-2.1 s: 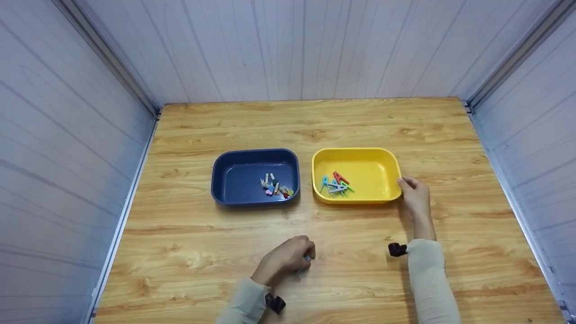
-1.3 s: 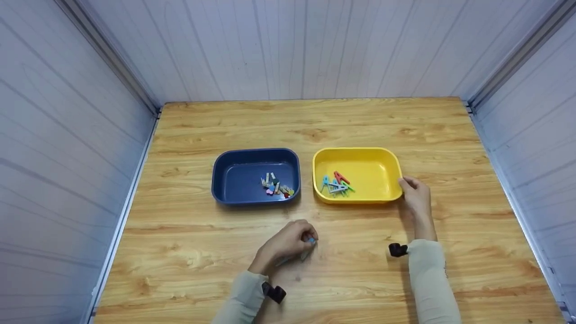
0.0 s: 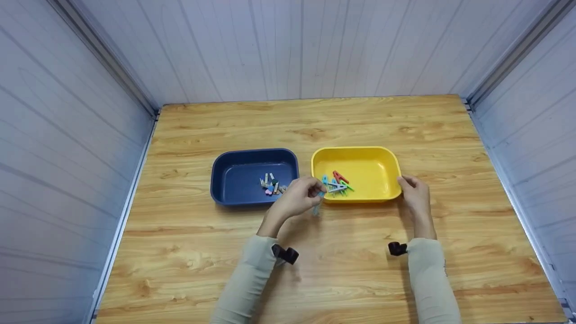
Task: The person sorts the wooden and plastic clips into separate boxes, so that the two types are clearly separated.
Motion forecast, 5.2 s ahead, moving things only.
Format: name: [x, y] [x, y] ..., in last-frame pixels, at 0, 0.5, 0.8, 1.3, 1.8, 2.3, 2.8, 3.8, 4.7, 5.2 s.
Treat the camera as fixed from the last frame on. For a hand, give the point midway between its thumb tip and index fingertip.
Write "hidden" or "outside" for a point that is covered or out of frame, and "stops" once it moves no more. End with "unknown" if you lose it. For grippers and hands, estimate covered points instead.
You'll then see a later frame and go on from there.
light blue plastic clip: [319, 198] [327, 181] [329, 176] [330, 174] [329, 172] [329, 173] [328, 175] [325, 179] stops
left hand: [319, 194] [327, 178] [329, 172] [332, 170] [330, 168] [331, 169] [330, 169] [324, 173] [320, 193] [307, 203]

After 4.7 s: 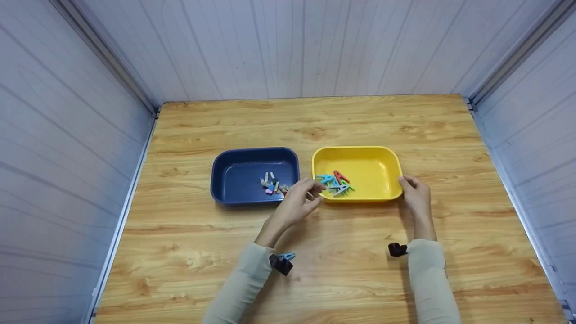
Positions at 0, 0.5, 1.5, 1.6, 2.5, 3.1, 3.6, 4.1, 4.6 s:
light blue plastic clip: [287, 257] [287, 257] [287, 257] [287, 256] [288, 255] [300, 239] [307, 223] [314, 206] [327, 188]
left hand: [321, 193] [308, 203] [288, 248] [287, 251] [289, 252] [299, 237] [306, 219] [313, 203] [327, 186]

